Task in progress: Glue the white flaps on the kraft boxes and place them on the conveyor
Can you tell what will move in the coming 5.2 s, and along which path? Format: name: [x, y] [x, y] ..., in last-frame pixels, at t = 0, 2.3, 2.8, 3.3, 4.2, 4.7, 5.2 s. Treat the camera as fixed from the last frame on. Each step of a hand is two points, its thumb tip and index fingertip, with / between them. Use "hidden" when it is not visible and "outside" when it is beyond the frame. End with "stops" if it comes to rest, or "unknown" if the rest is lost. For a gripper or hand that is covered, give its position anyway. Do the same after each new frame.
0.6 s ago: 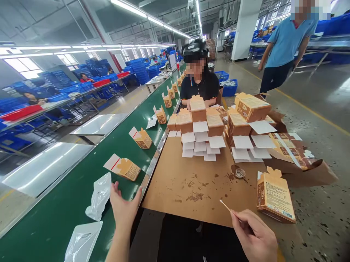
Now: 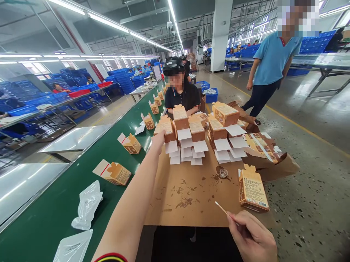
cotton swab: [221, 208] [204, 202] [222, 206] [218, 209] [196, 211] [206, 215] [209, 213]
kraft box with white flaps: [165, 129] [108, 197] [136, 158] stops
kraft box with white flaps: hidden [159, 131] [159, 131] [160, 154] [170, 186] [176, 200] [96, 203]
left hand: [162, 131]/[162, 133] [124, 200]/[105, 203] [152, 148]/[149, 150] [160, 162]/[160, 162] [179, 199]/[167, 192] [184, 213]/[170, 202] [113, 207]/[88, 210]
right hand: [228, 217]/[229, 227] [208, 206]/[210, 215] [228, 213]/[229, 223] [224, 216]/[224, 225] [203, 213]/[202, 229] [213, 218]/[213, 232] [214, 218]/[217, 230]

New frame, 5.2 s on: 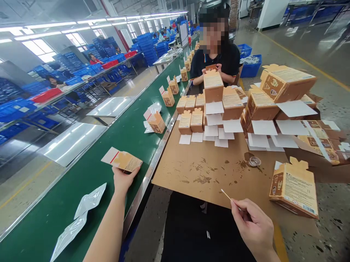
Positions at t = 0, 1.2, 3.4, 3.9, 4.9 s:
cotton swab: [226, 195] [252, 157] [232, 193] [239, 196] [210, 187]
kraft box with white flaps: [126, 161] [184, 86] stops
kraft box with white flaps: [185, 123] hidden [170, 108] stops
kraft box with white flaps: [197, 120] [197, 120] [197, 120] [186, 150] [195, 156]
right hand: [232, 201]/[233, 212] [257, 162]/[254, 170] [239, 200]/[236, 209] [247, 202]/[244, 212] [214, 189]/[212, 200]

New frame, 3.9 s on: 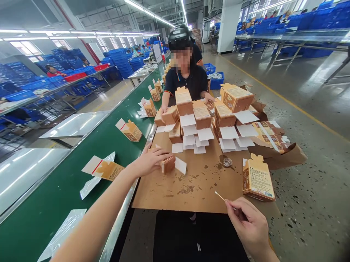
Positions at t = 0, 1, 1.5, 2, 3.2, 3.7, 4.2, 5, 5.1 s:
cotton swab: [220, 196] [195, 195] [214, 198] [215, 198] [234, 169] [231, 162] [190, 197] [210, 195] [213, 194]
kraft box with white flaps: [167, 162] [175, 167] [185, 178] [118, 177] [131, 140] stops
kraft box with white flaps: hidden [161, 117] [161, 117] [161, 117] hidden [158, 170] [173, 170] [154, 174] [148, 172]
left hand: [163, 165]/[172, 157] [180, 174]/[161, 163] [190, 190]/[178, 178] [134, 181]/[113, 179] unknown
right hand: [227, 201]/[226, 211] [199, 195]/[199, 207] [220, 201]/[220, 213] [220, 203]/[221, 214] [240, 171]/[239, 180] [234, 163]/[234, 171] [194, 198]/[191, 208] [216, 198]/[215, 208] [217, 198]/[216, 208]

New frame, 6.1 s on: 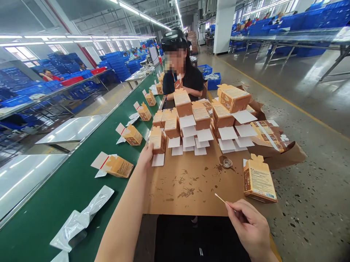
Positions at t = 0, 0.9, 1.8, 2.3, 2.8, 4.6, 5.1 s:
cotton swab: [220, 199] [188, 194] [208, 202] [217, 201] [229, 163] [208, 197] [218, 196]
kraft box with white flaps: [157, 139] [166, 174] [149, 146] [137, 126] stops
kraft box with white flaps: hidden hidden [159, 133] [159, 133] [158, 140] hidden [106, 184]
left hand: [155, 141]/[154, 145] [175, 185]/[163, 177] unknown
right hand: [228, 205]/[227, 215] [194, 196]/[192, 209] [213, 205]/[214, 216] [223, 207]/[223, 217] [234, 163]/[234, 171] [215, 201]/[214, 213] [224, 202]/[225, 212]

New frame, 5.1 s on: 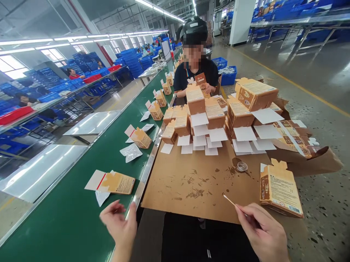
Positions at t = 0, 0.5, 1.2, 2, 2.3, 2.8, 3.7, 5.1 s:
cotton swab: [229, 200] [247, 196] [214, 190] [220, 199] [221, 200] [210, 194] [230, 201] [216, 205]
kraft box with white flaps: [170, 132] [169, 133] [177, 170] [184, 184] [125, 180] [116, 173] [125, 159] [125, 159]
left hand: [134, 193]/[117, 193] [168, 135]/[165, 137] [182, 181]/[174, 173] [189, 194]/[175, 183] [145, 184]/[120, 186] [131, 178]/[112, 179] unknown
right hand: [236, 207]/[236, 218] [257, 202]/[253, 208] [222, 192]/[219, 199] [227, 204]/[226, 216] [226, 204]/[227, 218] [217, 198]/[219, 211] [236, 206]/[235, 218] [223, 209]/[222, 222]

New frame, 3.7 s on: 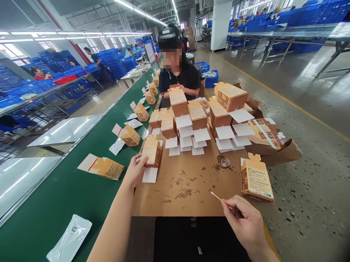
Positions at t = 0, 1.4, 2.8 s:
cotton swab: [217, 196] [204, 203] [196, 187]
right hand: [222, 201]/[222, 212] [211, 205]/[211, 218] [205, 187]/[202, 195]

